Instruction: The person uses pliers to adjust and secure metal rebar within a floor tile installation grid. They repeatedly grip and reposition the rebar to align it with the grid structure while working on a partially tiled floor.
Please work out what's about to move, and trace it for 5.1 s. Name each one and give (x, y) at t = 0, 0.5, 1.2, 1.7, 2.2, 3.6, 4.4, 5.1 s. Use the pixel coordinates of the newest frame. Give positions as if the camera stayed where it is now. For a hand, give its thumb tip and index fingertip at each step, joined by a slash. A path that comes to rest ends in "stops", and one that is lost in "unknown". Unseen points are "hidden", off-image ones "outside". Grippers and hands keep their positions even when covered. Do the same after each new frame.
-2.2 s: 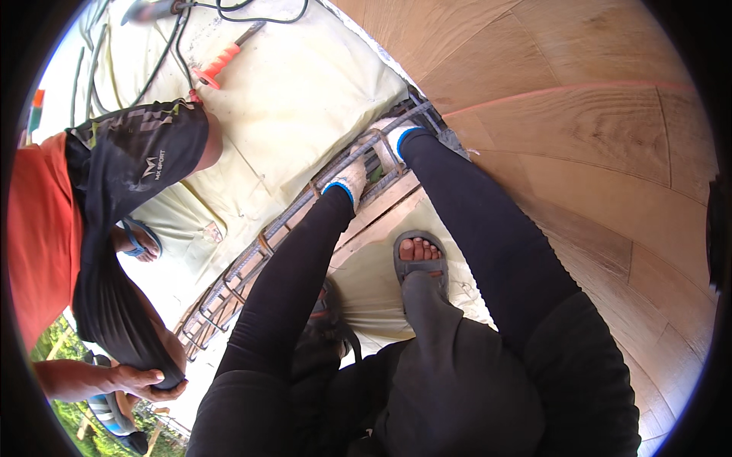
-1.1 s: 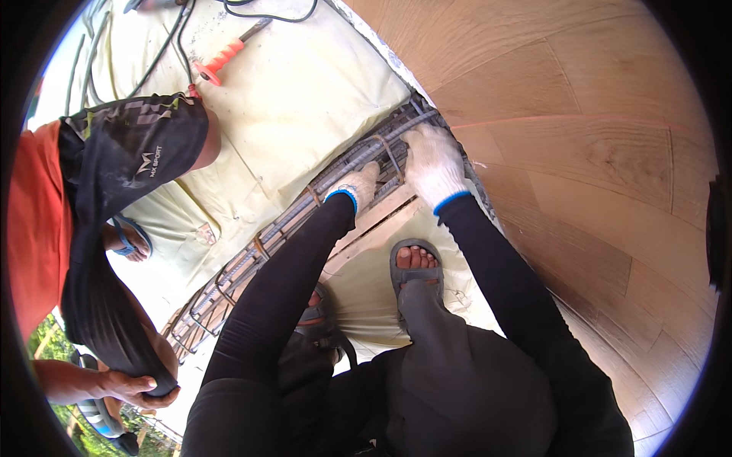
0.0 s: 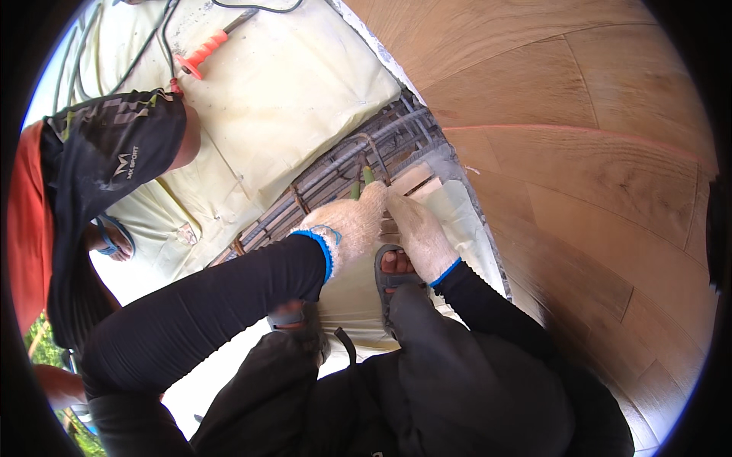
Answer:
green-handled pliers: (367, 176) (382, 258) (446, 274) (452, 277) (451, 283) (454, 272) (447, 257) (356, 235)
left hand: (379, 202)/(363, 215) (358, 270)/(355, 268) (361, 165)/(357, 158) (367, 152)/(361, 159) (367, 145)/(362, 150) (363, 148)/(361, 150) (349, 180)/(343, 179) (265, 178)/(268, 168)
right hand: (387, 201)/(374, 209) (384, 287)/(361, 271) (440, 300)/(433, 278) (443, 303)/(438, 281) (443, 311)/(440, 287) (447, 289)/(442, 278) (444, 277)/(439, 266) (348, 252)/(335, 241)

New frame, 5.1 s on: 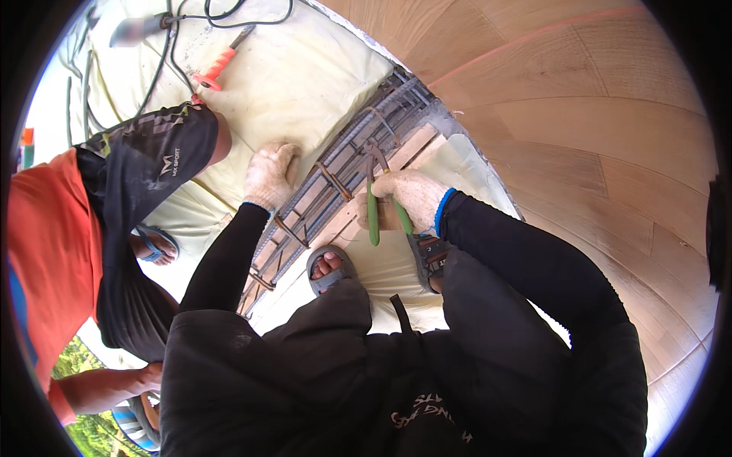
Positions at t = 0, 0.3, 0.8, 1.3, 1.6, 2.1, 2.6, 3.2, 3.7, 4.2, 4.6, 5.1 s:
green-handled pliers: (381, 192) (359, 182) (345, 171) (348, 163) (354, 153) (336, 153) hidden hidden (338, 143) (339, 147) (341, 150) (352, 149)
right hand: (376, 207)/(363, 201) (355, 180)/(353, 176) (354, 168)/(354, 167) (350, 135)/(347, 134) (382, 132)/(361, 130) (346, 147)/(349, 135) (355, 130)/(354, 133) (349, 135)/(348, 139) (353, 130)/(351, 126) (363, 127)/(358, 127) (364, 128)/(360, 134) (374, 126)/(371, 128)

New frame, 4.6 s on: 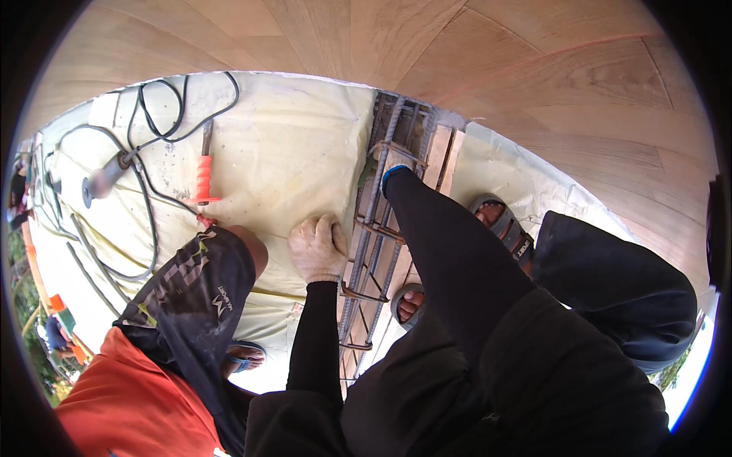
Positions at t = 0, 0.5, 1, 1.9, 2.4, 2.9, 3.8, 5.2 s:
left hand: (335, 223)/(333, 218) (345, 220)/(343, 213) (340, 222)/(338, 215) (341, 221)/(338, 215) (359, 201)/(358, 182) (366, 169)/(364, 168) (364, 162)/(360, 160) (365, 176)/(363, 174)
right hand: (379, 146)/(377, 154) (387, 140)/(384, 143) (386, 142)/(387, 150) (383, 155)/(386, 156) (381, 159)/(381, 152) (380, 160)/(379, 154) (372, 164)/(374, 163) (375, 172)/(376, 169)

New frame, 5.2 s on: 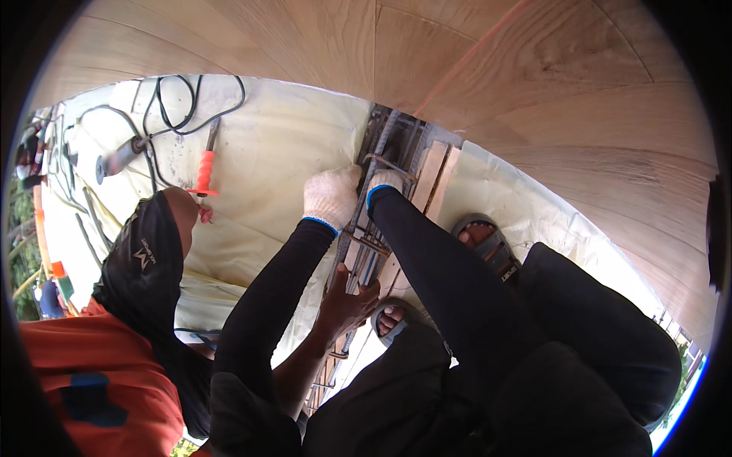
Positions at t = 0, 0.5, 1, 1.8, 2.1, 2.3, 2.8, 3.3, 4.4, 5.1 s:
right hand: (369, 182)/(372, 180) (369, 172)/(372, 172) (369, 179)/(373, 180) (358, 186)/(363, 189) (365, 185)/(367, 184) (363, 181)/(367, 181) (367, 180)/(369, 183) (388, 164)/(377, 171) (392, 162)/(385, 165) (373, 178)/(382, 177)

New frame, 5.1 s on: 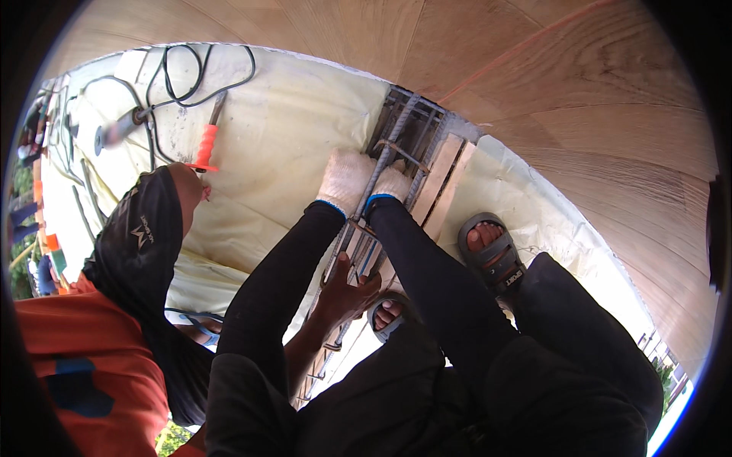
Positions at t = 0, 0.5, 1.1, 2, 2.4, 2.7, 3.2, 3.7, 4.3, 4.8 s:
left hand: (367, 173)/(361, 175) (357, 177)/(352, 179) (356, 176)/(351, 176) (331, 181)/(335, 171) (318, 189)/(318, 177) (321, 189)/(320, 179) (321, 192)/(321, 182) (322, 194)/(322, 182) (319, 188)/(320, 180) (322, 187)/(323, 179)
right hand: (374, 172)/(383, 172) (366, 170)/(378, 168) (387, 153)/(365, 153) (367, 161)/(362, 165) (378, 155)/(362, 155) (376, 154)/(364, 161) (381, 154)/(367, 163) (380, 156)/(368, 161) (393, 149)/(366, 161) (387, 153)/(373, 153)

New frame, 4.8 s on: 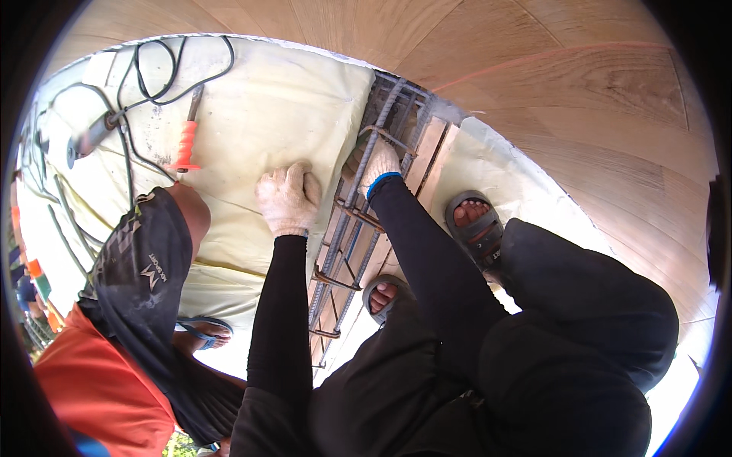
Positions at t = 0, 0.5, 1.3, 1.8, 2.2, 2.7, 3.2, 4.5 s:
left hand: (306, 175)/(306, 167) (304, 176)/(303, 169) (306, 176)/(305, 169) (309, 174)/(308, 166) (308, 175)/(307, 168) (331, 164)/(331, 156) (326, 167)/(326, 158) (374, 138)/(346, 162)
right hand: (366, 135)/(353, 136) (353, 160)/(357, 158) (367, 164)/(359, 158) (355, 150)/(361, 152) (368, 155)/(359, 148) (395, 144)/(391, 137) (375, 146)/(372, 144) (352, 130)/(345, 136)

